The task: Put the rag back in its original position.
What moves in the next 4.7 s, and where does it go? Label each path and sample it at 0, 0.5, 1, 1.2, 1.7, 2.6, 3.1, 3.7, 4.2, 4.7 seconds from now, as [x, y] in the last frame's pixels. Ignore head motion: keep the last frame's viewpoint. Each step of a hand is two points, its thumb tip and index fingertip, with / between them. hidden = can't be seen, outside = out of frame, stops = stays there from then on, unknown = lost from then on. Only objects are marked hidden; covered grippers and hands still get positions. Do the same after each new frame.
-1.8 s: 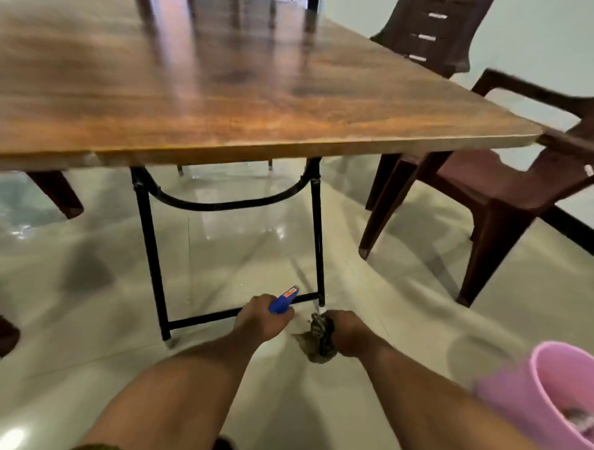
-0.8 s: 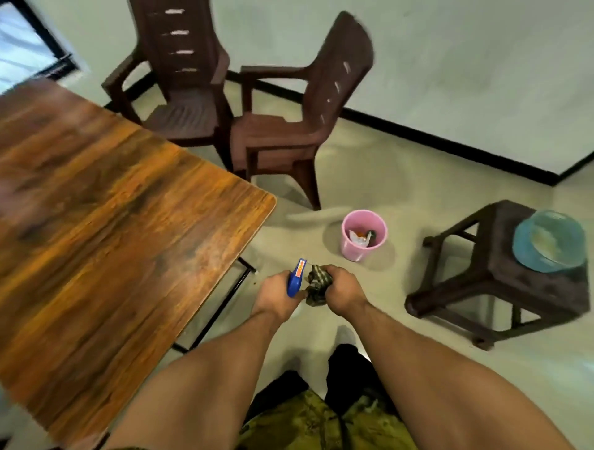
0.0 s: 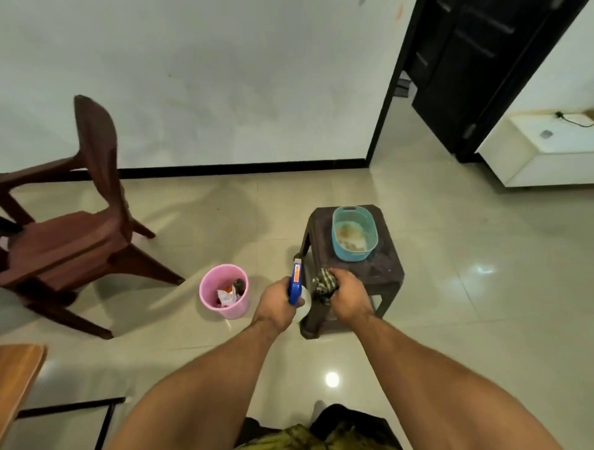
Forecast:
white spray bottle with blue nozzle: [297, 289] [345, 226] [357, 210] [357, 210] [354, 213] stops
green checked rag: [325, 285] [365, 233] [367, 219] [366, 218] [369, 224] [362, 225] [337, 225] [349, 223] [361, 226] [373, 220]
left hand: [296, 301]/[300, 292] [347, 228]/[348, 219] [357, 206]/[360, 203] [358, 206]/[361, 202] [350, 212]/[348, 205] [357, 221]/[352, 218] [345, 209]/[347, 204] [334, 218]/[334, 215] [346, 214]/[338, 235] [362, 213]/[358, 215]
right hand: [337, 295]/[327, 273] [376, 236]/[365, 223] [379, 220]/[370, 211] [380, 219]/[370, 209] [384, 225]/[374, 214] [361, 227]/[359, 225] [355, 225]/[364, 194] [361, 206]/[360, 206] [369, 217]/[364, 217] [387, 218]/[382, 216]

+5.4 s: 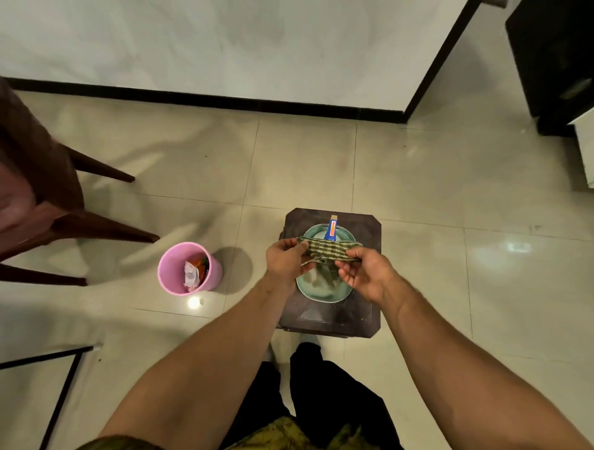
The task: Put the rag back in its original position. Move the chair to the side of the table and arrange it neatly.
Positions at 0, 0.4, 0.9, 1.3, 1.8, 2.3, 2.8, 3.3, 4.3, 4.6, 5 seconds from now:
green checked rag: [328, 251] [327, 268] [331, 272] [325, 286] stops
left hand: [306, 246]/[303, 244] [304, 268]/[301, 267] [306, 273]/[304, 270] [303, 296]/[301, 295] [298, 296]/[292, 291] [275, 318]/[265, 293] outside/[95, 423] outside outside unknown
right hand: [345, 255]/[341, 252] [343, 280]/[340, 278] [345, 284]/[343, 273] [342, 308]/[337, 312] [348, 306]/[346, 303] [317, 321]/[319, 299] [158, 427]/[155, 388] outside outside unknown

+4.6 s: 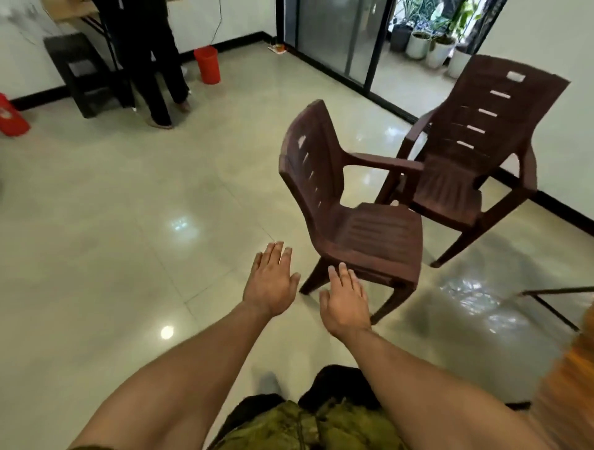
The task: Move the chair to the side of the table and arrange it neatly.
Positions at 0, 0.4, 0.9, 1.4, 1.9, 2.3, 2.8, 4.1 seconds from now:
brown plastic armchair: [353, 218] [353, 218] [353, 218] [354, 223] [348, 226] [350, 234] [379, 271] [414, 297]
left hand: [297, 269]/[287, 243] [280, 161]/[277, 144] [303, 127]/[312, 120] [303, 126]/[321, 130] [289, 122]/[308, 127] [290, 125]/[312, 133] [337, 154]/[358, 164] [410, 162]/[423, 177]
right hand: [324, 287]/[332, 265] [290, 173]/[300, 158] [291, 133]/[308, 132] [285, 123]/[313, 126] [272, 121]/[301, 140] [273, 138]/[269, 158] [316, 161]/[309, 186] [390, 156]/[376, 176]

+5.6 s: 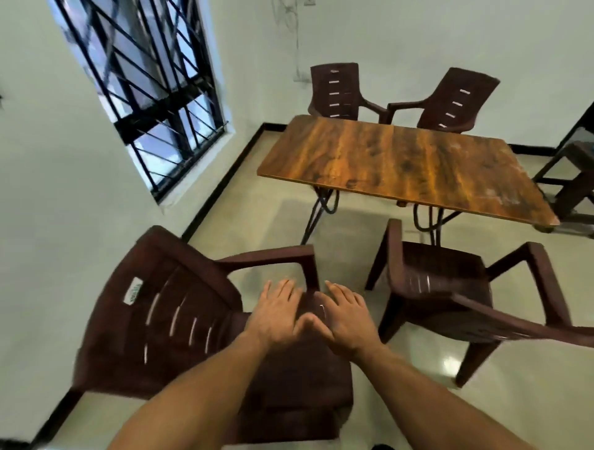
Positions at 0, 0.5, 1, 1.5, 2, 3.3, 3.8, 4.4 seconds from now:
brown plastic armchair: [459, 297] [459, 297] [459, 297] [459, 297] [459, 297] [459, 297] [467, 303] [462, 312]
brown plastic armchair with sticker: [218, 334] [218, 334] [238, 329] [217, 309] [257, 284] [311, 271] [315, 265] [315, 251]
left hand: [313, 312]/[299, 283] [99, 328]/[106, 310] [82, 345]/[110, 321] [105, 374]/[104, 343] [221, 310]/[222, 294] [359, 300]/[341, 293] [343, 276]/[345, 276] [349, 257]/[352, 259]
right hand: [307, 313]/[316, 293] [76, 363]/[107, 333] [69, 381]/[108, 348] [119, 383]/[123, 362] [273, 319]/[279, 302] [398, 300]/[405, 274] [463, 289]/[447, 281] [477, 314]/[455, 297]

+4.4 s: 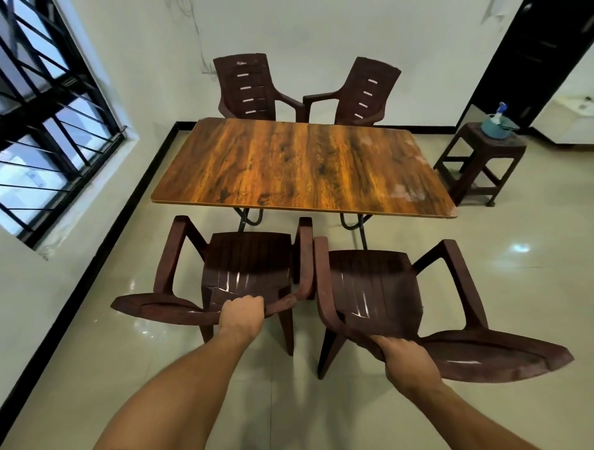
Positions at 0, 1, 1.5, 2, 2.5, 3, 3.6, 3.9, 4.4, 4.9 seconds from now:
brown plastic armchair: [390, 311] [387, 298] [386, 298] [383, 297] [381, 294] [387, 295] [387, 295] [387, 295] [382, 293] [384, 298]
left hand: [252, 309]/[258, 308] [251, 334]/[262, 323] [371, 349]/[368, 309] [384, 327]/[383, 324] [383, 325]/[384, 316] [301, 331]/[277, 284] [206, 322]/[216, 319] [205, 321]/[217, 318] [242, 319]/[247, 314] [239, 320]/[249, 317]
right hand: [387, 353]/[367, 333] [374, 331]/[361, 325] [382, 343]/[382, 330] [491, 349]/[462, 328] [494, 344]/[465, 317] [306, 330]/[307, 282] [255, 321]/[244, 308] [260, 335]/[243, 309] [380, 346]/[376, 311] [387, 345]/[367, 321]

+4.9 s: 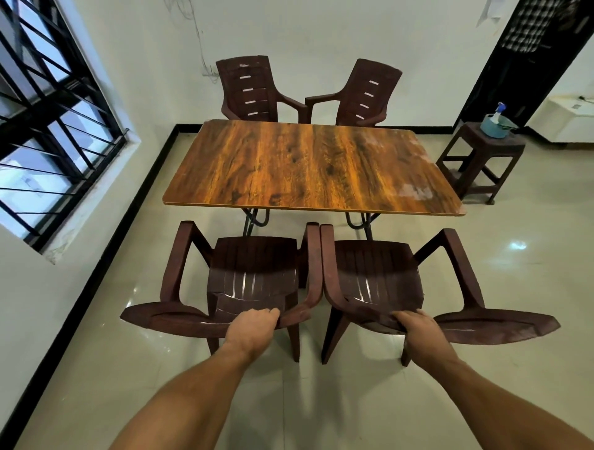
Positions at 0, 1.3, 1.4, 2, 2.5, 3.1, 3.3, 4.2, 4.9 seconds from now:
brown plastic armchair with sticker: [241, 289] [242, 293] [255, 290] [255, 290] [255, 290] [255, 290] [255, 290] hidden hidden
left hand: [266, 317]/[275, 315] [286, 335]/[278, 317] [292, 340]/[278, 307] [139, 309]/[136, 287] [118, 249]/[119, 236] [148, 194]/[166, 179] [153, 185]/[175, 177] [196, 118]/[211, 118] [219, 78]/[229, 76]
right hand: [412, 339]/[390, 316] [396, 342]/[395, 299] [378, 332]/[390, 290] [137, 310]/[157, 284] [126, 247]/[143, 235] [160, 192]/[171, 181] [161, 180]/[176, 177] [203, 117]/[214, 119] [217, 77]/[231, 83]

